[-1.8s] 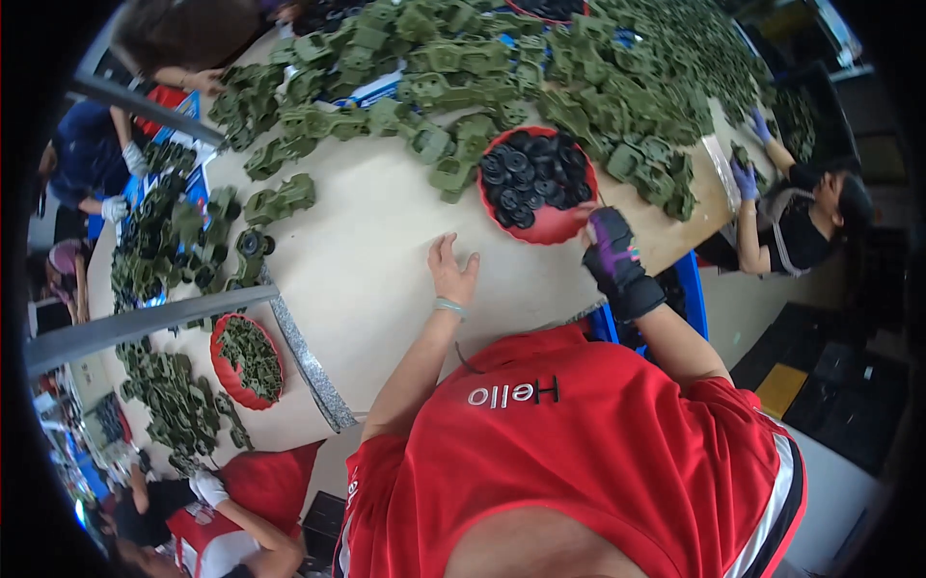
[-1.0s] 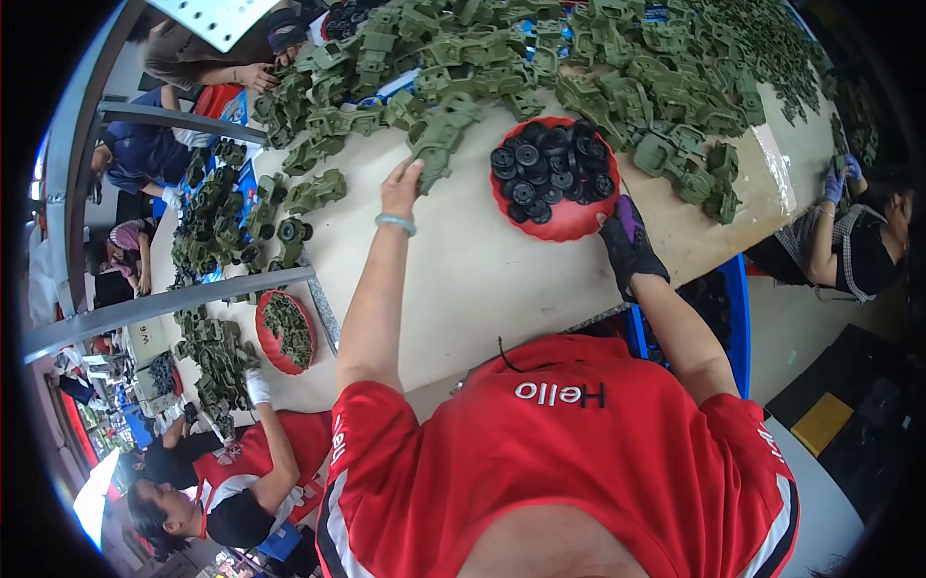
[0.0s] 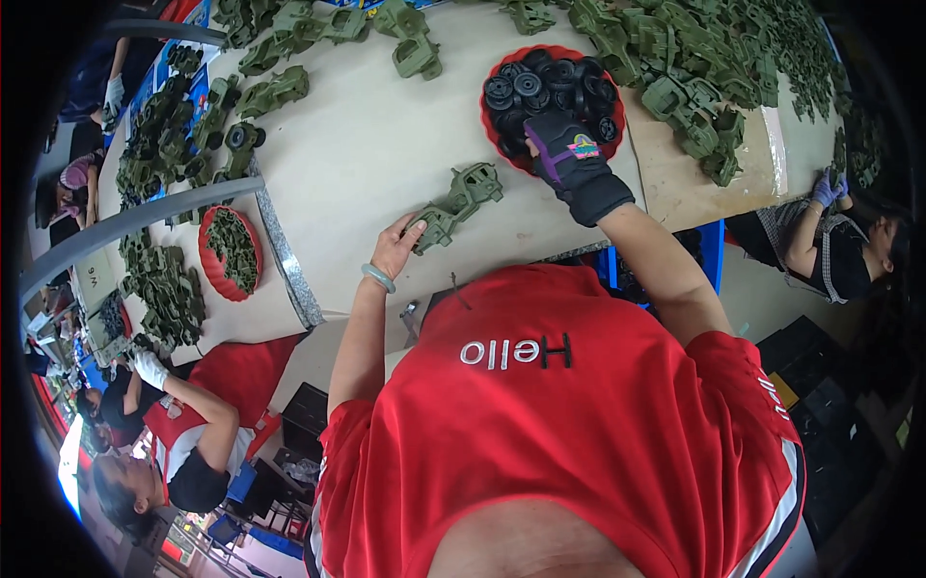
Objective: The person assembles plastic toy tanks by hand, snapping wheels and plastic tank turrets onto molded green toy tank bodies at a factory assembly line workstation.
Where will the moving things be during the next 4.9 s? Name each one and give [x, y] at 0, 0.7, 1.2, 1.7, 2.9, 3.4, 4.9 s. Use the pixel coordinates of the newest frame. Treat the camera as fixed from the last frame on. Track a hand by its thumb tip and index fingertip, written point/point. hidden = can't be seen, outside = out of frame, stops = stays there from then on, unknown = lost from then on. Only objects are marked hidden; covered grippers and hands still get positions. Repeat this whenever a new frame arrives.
green toy vehicle body: [454, 205] [478, 210] [458, 200] [460, 200] [463, 231] [462, 226] [457, 205]
black toy wheel: hidden [533, 142] [498, 192] [476, 174] hidden hidden hidden
left hand: [421, 223]/[417, 215] [471, 249]/[456, 183] [472, 229]/[440, 204] [476, 229]/[444, 204] [481, 243]/[449, 222] [482, 244]/[449, 221] [431, 226]/[435, 186]
right hand: [531, 149]/[530, 130] [534, 146]/[532, 128] [502, 190]/[502, 179] [482, 175]/[484, 166] [432, 188]/[423, 175] [440, 170]/[441, 161] [551, 195]/[554, 185]

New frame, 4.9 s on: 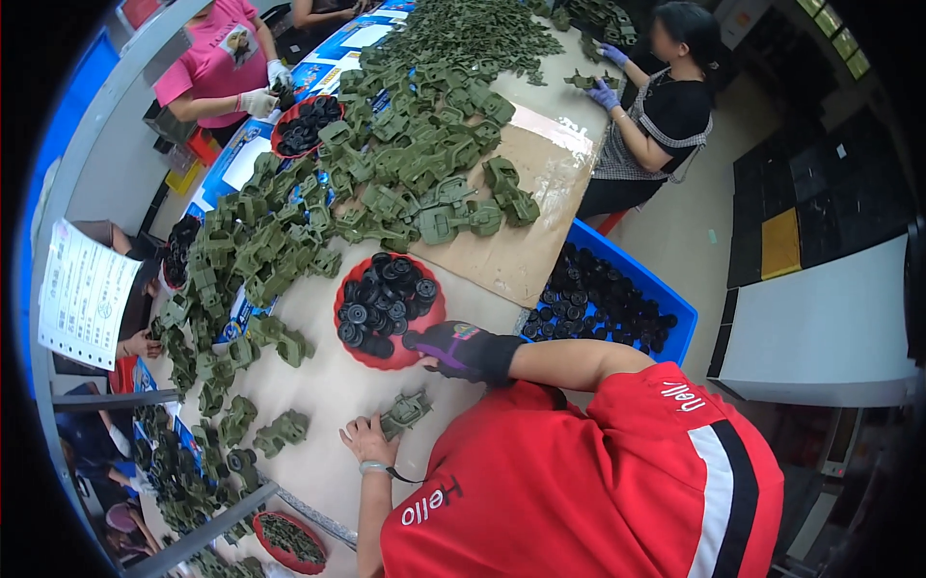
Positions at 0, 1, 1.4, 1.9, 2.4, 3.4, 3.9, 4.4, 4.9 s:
green toy vehicle body: [401, 415] [432, 408] [433, 411] [432, 412] [430, 418] [422, 409] [386, 415] [402, 413] [405, 410]
black toy wheel: [411, 341] [433, 381] [422, 405] [422, 403] [415, 401] [403, 397] [390, 398] hidden hidden
left hand: [400, 440]/[378, 415] [436, 431]/[411, 420] [437, 431]/[414, 419] [437, 429]/[414, 418] [438, 431]/[416, 417] [432, 428]/[405, 422] [402, 428]/[372, 421] [422, 436]/[389, 421] [430, 433]/[394, 421]
right hand: [427, 367]/[428, 357] [450, 388]/[423, 375] [436, 399]/[414, 400] [432, 402]/[412, 394] [401, 412]/[392, 404] [387, 369]/[381, 363] [401, 334]/[398, 327] [401, 398]/[398, 394] [403, 409]/[396, 400]

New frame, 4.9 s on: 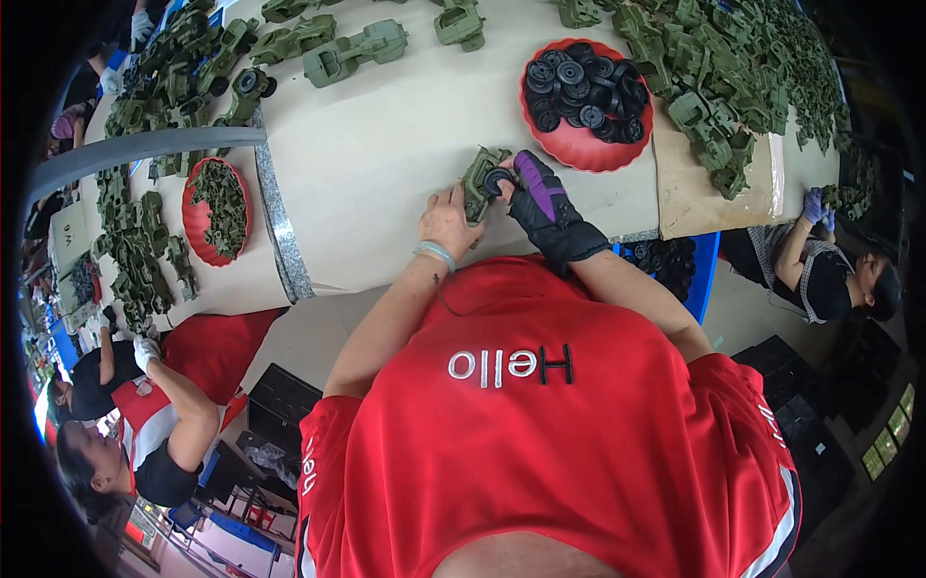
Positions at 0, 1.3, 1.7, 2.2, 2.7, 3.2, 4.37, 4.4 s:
green toy vehicle body: [482, 185] [475, 218] [453, 194] [474, 191] [499, 207] [491, 213] [484, 209] [482, 208]
black toy wheel: [498, 181] hidden [413, 172] [436, 162] hidden hidden hidden hidden
black toy wheel: hidden hidden hidden hidden [577, 157] [517, 193] hidden hidden
left hand: [479, 226]/[458, 182] [486, 238]/[468, 200] [461, 190]/[450, 183] [433, 198]/[430, 131] [468, 231]/[464, 187] [482, 229]/[468, 203] stops
right hand: [503, 185]/[502, 171] [450, 183]/[442, 167] [553, 136]/[546, 115] [569, 155]/[563, 142] [577, 158]/[578, 146] [519, 192]/[523, 183] [475, 206]/[475, 168] [475, 209]/[471, 171]

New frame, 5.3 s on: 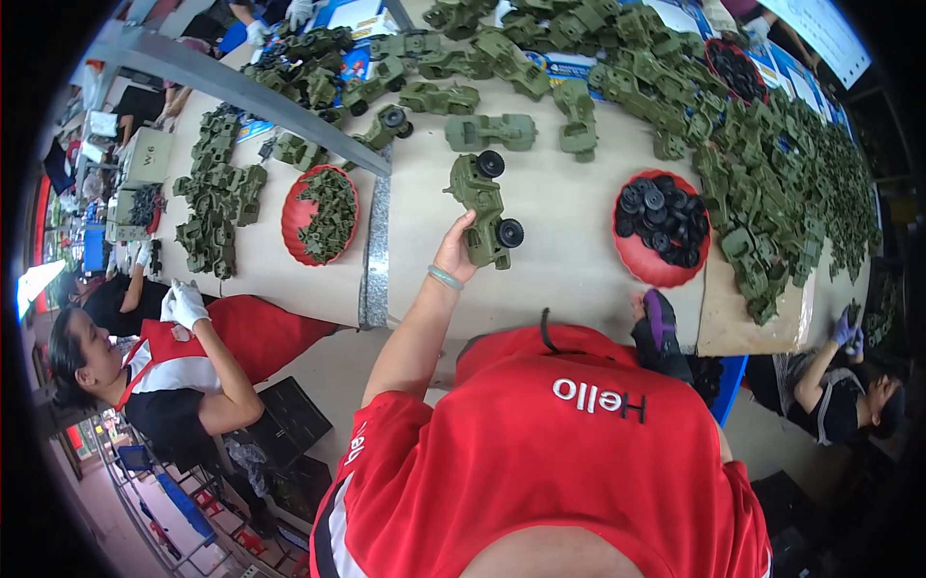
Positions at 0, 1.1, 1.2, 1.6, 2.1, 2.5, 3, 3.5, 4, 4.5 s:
green toy vehicle body: [479, 208] hidden hidden hidden hidden [402, 85] stops
green toy vehicle body: hidden [712, 183] [712, 183] [718, 173] [602, 231] [539, 260] [559, 269] [554, 290] [560, 298] [566, 304]
black toy wheel: hidden hidden hidden hidden hidden hidden [613, 307] [619, 310] [587, 292] [591, 297]
left hand: [469, 210]/[486, 206] [618, 216]/[628, 183] [612, 221]/[623, 189] [601, 251]/[614, 218] [624, 237]/[620, 232] [556, 286]/[530, 252] [554, 290]/[553, 253] [543, 296]/[557, 263] [538, 300]/[550, 275] [545, 298]/[552, 286]
right hand: [635, 299]/[636, 296] [657, 335]/[657, 324] [679, 319]/[690, 301] [736, 198]/[754, 180] [628, 311]/[646, 264] [641, 224]/[639, 206] [619, 310]/[617, 299] [613, 325]/[619, 305] [596, 306]/[581, 280] [592, 278]/[600, 262]

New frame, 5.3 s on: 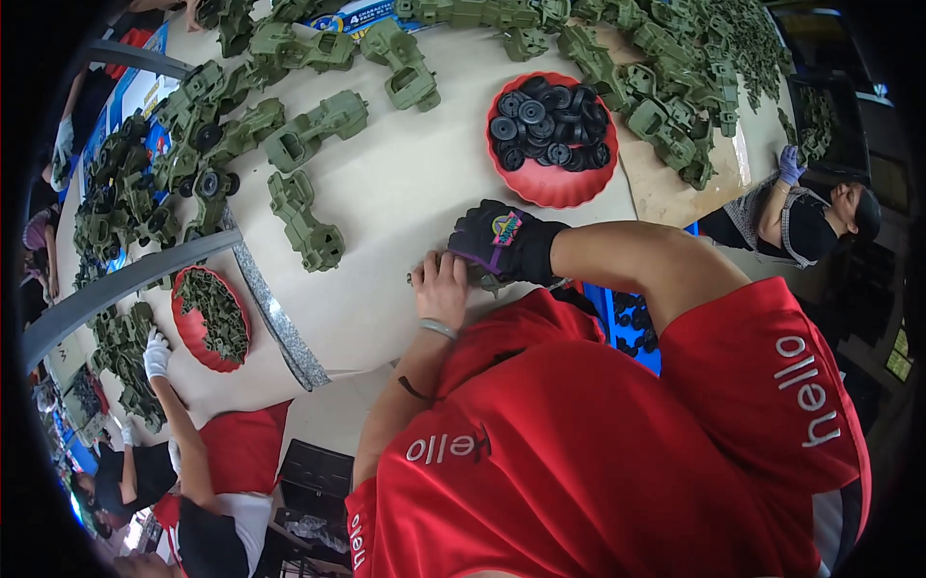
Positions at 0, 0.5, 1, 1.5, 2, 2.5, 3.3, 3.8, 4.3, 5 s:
green toy vehicle body: [479, 273] [473, 273] [475, 279] [474, 269] [443, 237] [449, 243] [453, 239] [459, 262] [458, 261] [451, 239]
black toy wheel: hidden hidden hidden hidden [502, 148] [497, 199] [462, 231] hidden hidden [475, 220]
left hand: [463, 283]/[457, 259] [457, 285]/[452, 258] [456, 281]/[453, 259] [446, 269]/[459, 242] [469, 261]/[407, 228] [469, 268]/[419, 235] [473, 270]/[427, 234] [477, 269]/[433, 240] [477, 270]/[433, 234] [467, 279]/[436, 259]
right hand: [475, 265]/[466, 247] [476, 259]/[468, 238] [476, 272]/[463, 253] [479, 266]/[477, 243] [493, 161]/[507, 134] [507, 193]/[493, 186] [475, 218]/[469, 202] [434, 234]/[419, 215] [432, 206]/[434, 192] [504, 140]/[499, 121]

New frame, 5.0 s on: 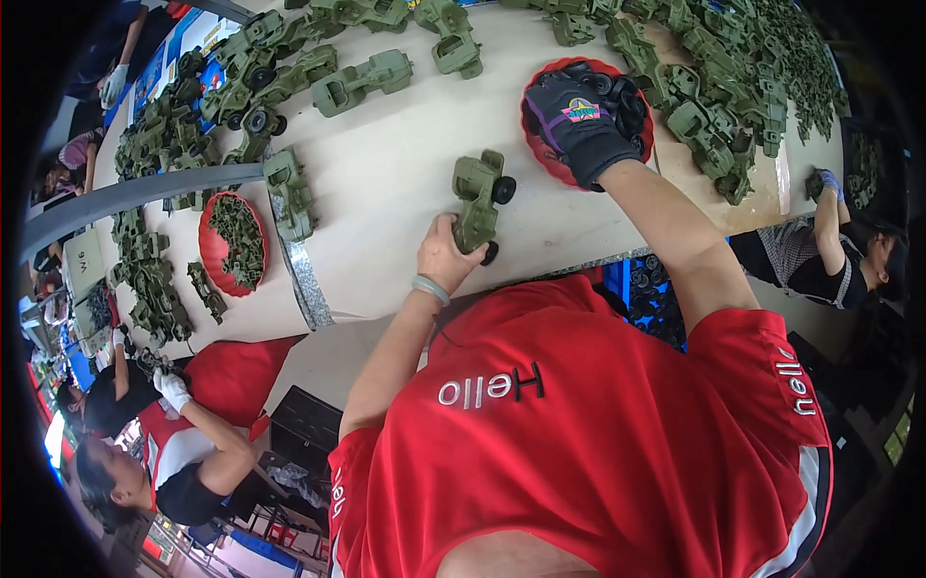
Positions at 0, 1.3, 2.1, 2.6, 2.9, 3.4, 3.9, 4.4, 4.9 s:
green toy vehicle body: [476, 202] [487, 216] [481, 228] [479, 223] [475, 220] [481, 206] [484, 205] [484, 218] [488, 231]
black toy wheel: hidden [513, 205] hidden hidden [474, 256] [489, 258] [496, 258] stops
left hand: [485, 245]/[459, 220] [476, 239]/[464, 198] [482, 248]/[470, 209] [476, 252]/[470, 203] [444, 204]/[418, 154] [497, 232]/[461, 216] [505, 229]/[472, 220] [506, 230]/[474, 221] [508, 237]/[478, 223]
right hand: [542, 115]/[539, 97] [523, 218]/[504, 191] [480, 216]/[471, 201] [482, 207]/[475, 191] [550, 146]/[536, 117] [567, 96]/[566, 84] [512, 184]/[511, 172] [463, 188]/[456, 175] [466, 199]/[458, 186]

